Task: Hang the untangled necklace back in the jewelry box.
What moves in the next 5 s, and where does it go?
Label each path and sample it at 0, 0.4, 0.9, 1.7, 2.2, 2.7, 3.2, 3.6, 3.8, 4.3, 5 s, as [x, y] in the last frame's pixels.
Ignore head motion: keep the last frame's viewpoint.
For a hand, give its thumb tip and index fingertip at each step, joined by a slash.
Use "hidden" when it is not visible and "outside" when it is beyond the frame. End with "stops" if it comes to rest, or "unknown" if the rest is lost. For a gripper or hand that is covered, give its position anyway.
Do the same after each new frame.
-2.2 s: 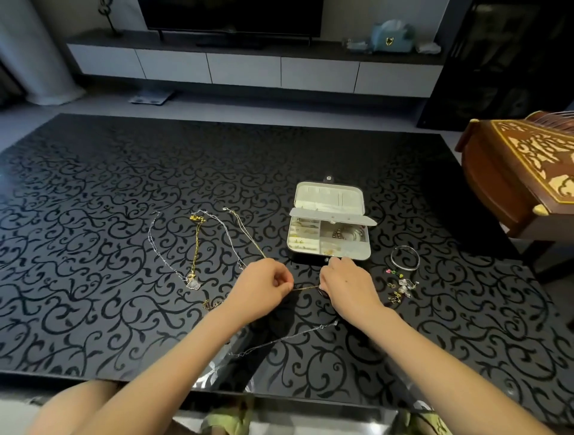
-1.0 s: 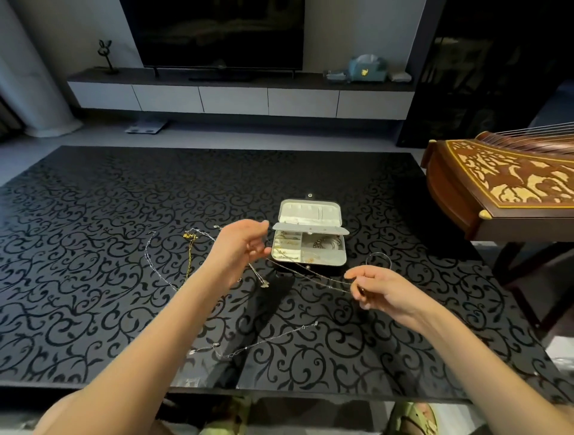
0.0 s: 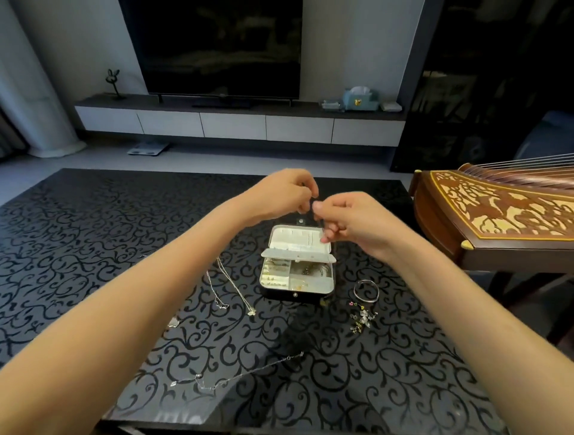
jewelry box with white lining: [299, 264] [298, 263] [300, 264] [297, 251] stops
thin rose-gold pendant necklace: [321, 247] [340, 204] [305, 198] [292, 219] [291, 228] hidden hidden hidden hidden hidden [301, 230]
left hand: [308, 197]/[318, 196] [287, 231]/[294, 237] [285, 235]/[285, 245] [279, 232]/[279, 242] [279, 232]/[279, 241] [279, 232]/[279, 241] [280, 237]/[284, 245] [278, 236]/[284, 246] [279, 237]/[284, 247] [278, 237]/[285, 246] [293, 229]/[291, 234]
right hand: [311, 208]/[315, 223] [333, 139]/[330, 155] [303, 152]/[299, 163] [290, 193]/[289, 203] [292, 205]/[297, 217] [297, 211]/[305, 207] [303, 225]/[301, 232] [303, 237]/[297, 239] [301, 233]/[299, 238] [298, 231]/[300, 240] [298, 211]/[297, 215]

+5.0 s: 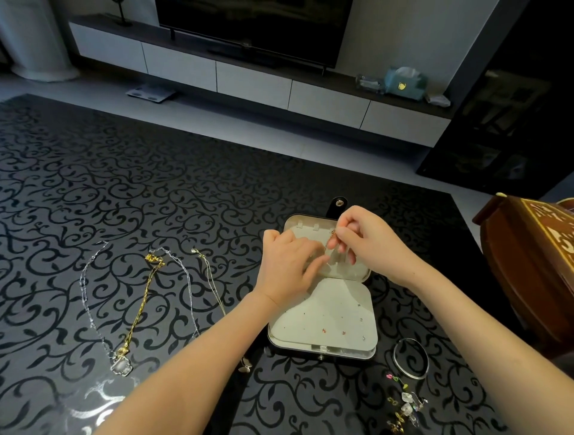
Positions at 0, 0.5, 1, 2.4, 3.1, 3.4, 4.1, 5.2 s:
jewelry box with white lining: [325, 289] [325, 289] [324, 288] [325, 288] [325, 284] [328, 303] stops
thin rose-gold pendant necklace: [334, 251] [332, 244] [331, 245] [328, 243] [315, 243] stops
left hand: [324, 249]/[319, 255] [318, 250]/[311, 260] [308, 251]/[305, 262] [319, 255]/[325, 240] [313, 250]/[305, 253] [285, 265]/[284, 260] outside outside
right hand: [339, 226]/[336, 233] [340, 217]/[333, 216] [346, 232]/[338, 230] [326, 232]/[334, 214] [351, 264]/[359, 236] [341, 386]/[336, 373] outside outside

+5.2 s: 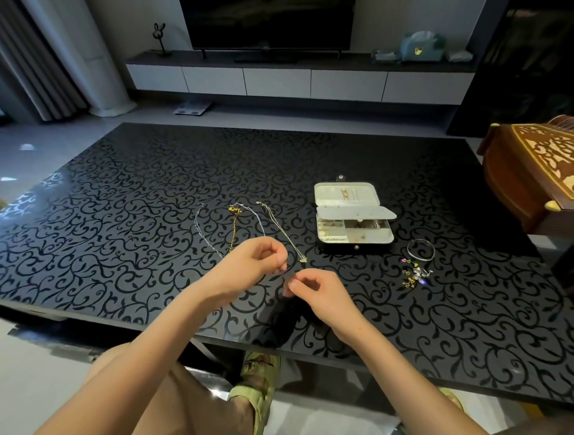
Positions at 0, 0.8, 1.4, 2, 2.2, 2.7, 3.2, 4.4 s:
thin silver necklace: [285, 278] [315, 246] [327, 250] [344, 203] [357, 174] [389, 136] [373, 146] [367, 177]
left hand: [286, 255]/[288, 262] [269, 240]/[274, 244] [276, 246]/[280, 244] [291, 223]/[301, 231] [312, 216]/[317, 223] [352, 185]/[356, 186] [363, 194]/[358, 199] [360, 201]/[357, 199]
right hand: [290, 281]/[283, 293] [371, 251]/[370, 250] [376, 244]/[367, 233] [399, 188]/[387, 194] [397, 141]/[386, 146] [390, 99]/[384, 103] [386, 113]/[381, 117] [372, 161]/[371, 169]

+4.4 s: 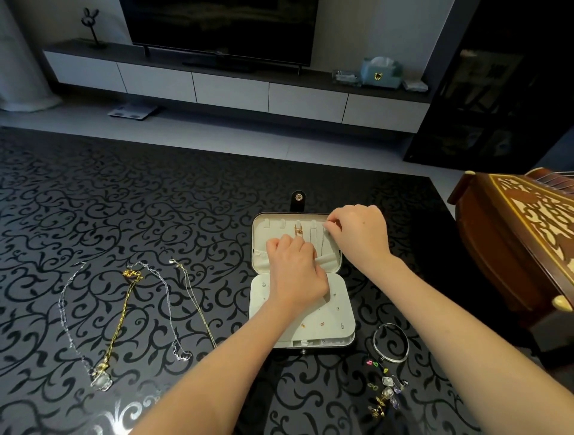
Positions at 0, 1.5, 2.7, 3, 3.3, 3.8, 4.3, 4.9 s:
jewelry box with white lining: [301, 282] [303, 317] [296, 386] stops
thin silver necklace: [321, 240] [331, 271] hidden hidden hidden [318, 316] stops
pale gold pendant necklace: [197, 307] [197, 307] [209, 315] [211, 315] [203, 325] [178, 363] [156, 418] outside
left hand: [312, 268]/[308, 265] [335, 294]/[326, 271] [185, 262]/[184, 255] [183, 260]/[179, 258] [186, 264]/[180, 271] [168, 294]/[169, 299] [141, 348]/[142, 376] [186, 267]/[187, 306]
right hand: [328, 214]/[328, 223] [331, 266]/[332, 248] [244, 279]/[243, 262] [238, 281]/[236, 266] [220, 278]/[219, 267] [159, 310]/[161, 321] [154, 350]/[154, 364] [118, 328]/[141, 359]

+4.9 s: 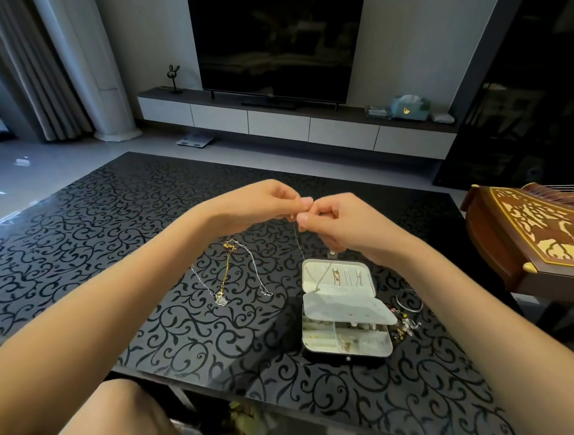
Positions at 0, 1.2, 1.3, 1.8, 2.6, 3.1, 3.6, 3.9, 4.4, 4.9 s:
pale gold pendant necklace: [308, 260] [338, 236] [333, 235] [324, 261] [318, 265] [319, 263] [319, 263] [319, 272] stops
left hand: [315, 200]/[306, 224] [314, 270]/[309, 285] [314, 268]/[308, 283] [313, 273]/[309, 281] [312, 276]/[308, 283] [312, 275]/[309, 282] [311, 275]/[307, 283] [311, 274]/[308, 283] [312, 274]/[307, 288] [217, 251]/[216, 255]
right hand: [295, 216]/[298, 232] [340, 196]/[332, 204] [339, 195]/[331, 204] [323, 238]/[319, 247] [317, 242]/[330, 253] [320, 246]/[332, 232] [314, 268]/[322, 237] [317, 261]/[321, 238] [304, 256]/[309, 238] [266, 253]/[267, 244]

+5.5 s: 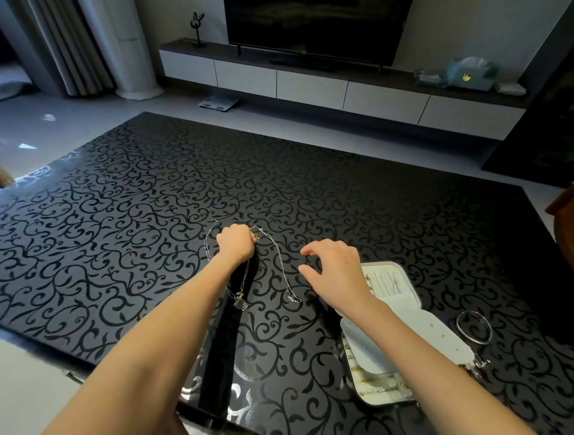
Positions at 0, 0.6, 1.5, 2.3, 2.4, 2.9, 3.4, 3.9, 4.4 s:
jewelry box with white lining: [399, 332] [399, 332] [399, 332] [388, 331] [388, 331] [393, 332] stops
yellow gold chain necklace: [247, 266] [256, 265] [401, 262] [457, 299] [452, 291] [422, 249] [395, 259] [373, 283] [363, 286]
left hand: [248, 237]/[247, 243] [264, 224]/[263, 229] [311, 239]/[314, 243] [332, 298]/[337, 286] [332, 298]/[339, 288] [343, 292]/[353, 289] [346, 296]/[354, 294] [342, 303]/[357, 296] [340, 304]/[356, 294]
right hand: [299, 258]/[299, 244] [293, 250]/[291, 230] [393, 233]/[372, 252] [438, 198]/[429, 216] [430, 197]/[422, 214] [413, 174]/[403, 189] [392, 192]/[384, 203] [376, 251]/[374, 264] [360, 244]/[366, 254]

